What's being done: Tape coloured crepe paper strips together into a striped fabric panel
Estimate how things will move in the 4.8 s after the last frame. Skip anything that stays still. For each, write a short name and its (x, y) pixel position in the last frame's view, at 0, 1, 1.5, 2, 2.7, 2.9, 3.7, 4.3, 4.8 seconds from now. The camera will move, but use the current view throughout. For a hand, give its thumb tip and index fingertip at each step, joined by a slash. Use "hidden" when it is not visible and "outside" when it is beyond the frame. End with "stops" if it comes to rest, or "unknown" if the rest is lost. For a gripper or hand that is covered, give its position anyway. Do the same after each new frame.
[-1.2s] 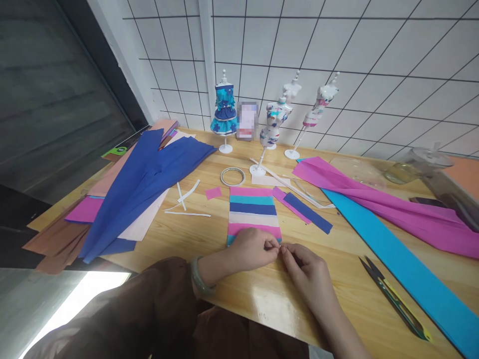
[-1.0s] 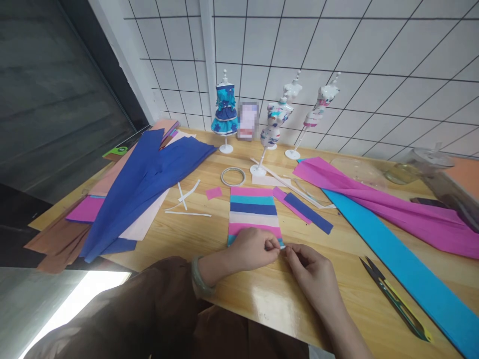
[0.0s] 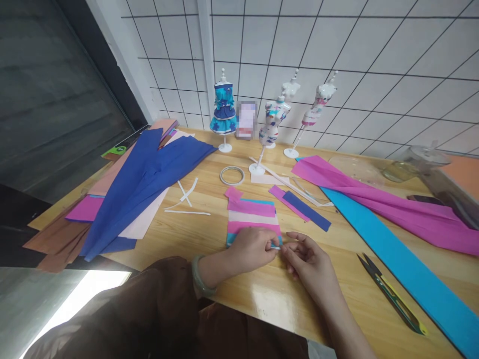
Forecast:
left hand: (275, 250)/(277, 248) (278, 247)/(275, 244) (276, 242)/(275, 246) (274, 242)/(276, 242) (275, 249)/(275, 254) (276, 248)/(272, 254) (273, 250)/(274, 258) stops
right hand: (282, 245)/(286, 237) (280, 241)/(278, 248) (285, 238)/(281, 244) (288, 236)/(288, 249) (281, 243)/(284, 255) (280, 243)/(285, 256) (280, 248)/(286, 260) stops

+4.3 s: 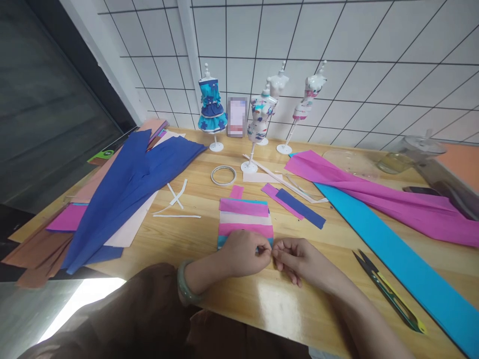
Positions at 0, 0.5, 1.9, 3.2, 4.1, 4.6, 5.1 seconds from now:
right hand: (271, 252)/(278, 263) (271, 252)/(276, 263) (271, 253)/(278, 264) (271, 255)/(278, 264) (274, 257)/(279, 265) (281, 248)/(293, 267) (278, 251)/(279, 253)

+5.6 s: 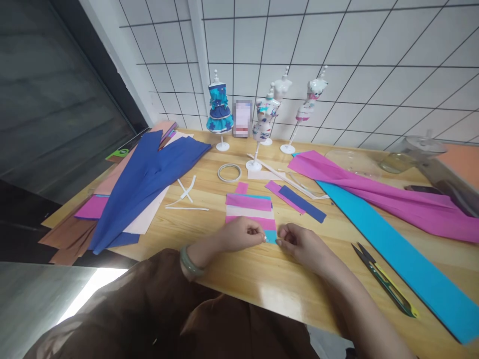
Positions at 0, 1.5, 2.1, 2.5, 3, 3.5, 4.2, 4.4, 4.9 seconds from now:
short dark blue crepe strip: (302, 203) (301, 203) (299, 218) (269, 281) (252, 268) (250, 251) (252, 245) stops
thin white tape backing strip: (264, 238) (155, 229) (155, 225) stops
left hand: (263, 239)/(263, 244) (158, 179)/(155, 187) (235, 216)/(233, 182) (259, 296)/(280, 252) (236, 269)/(247, 237) (223, 247)/(226, 223) (226, 243)/(228, 218) stops
right hand: (279, 242)/(282, 242) (319, 212)/(319, 207) (318, 238)/(316, 234) (304, 305)/(291, 288) (284, 272)/(284, 257) (279, 254)/(282, 241) (281, 242)/(284, 232) (279, 239)/(284, 230) (277, 242)/(282, 232)

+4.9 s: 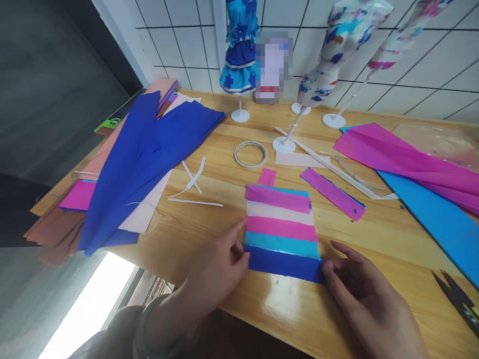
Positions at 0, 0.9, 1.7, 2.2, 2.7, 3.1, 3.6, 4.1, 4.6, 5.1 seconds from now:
left hand: (246, 254)/(246, 221) (246, 252)/(248, 220) (244, 254)/(247, 221) (241, 250)/(236, 215) (265, 284)/(271, 256) (262, 280)/(275, 255) (222, 253)/(229, 239) (211, 248)/(217, 223) (208, 245)/(216, 222) (217, 231)/(216, 201)
right hand: (325, 268)/(327, 247) (322, 263)/(326, 245) (319, 259)/(326, 241) (320, 303)/(322, 273) (293, 288)/(293, 259) (322, 296)/(326, 263) (392, 270)/(393, 246) (303, 199)/(298, 180) (280, 179)/(267, 165) (269, 187)/(263, 187)

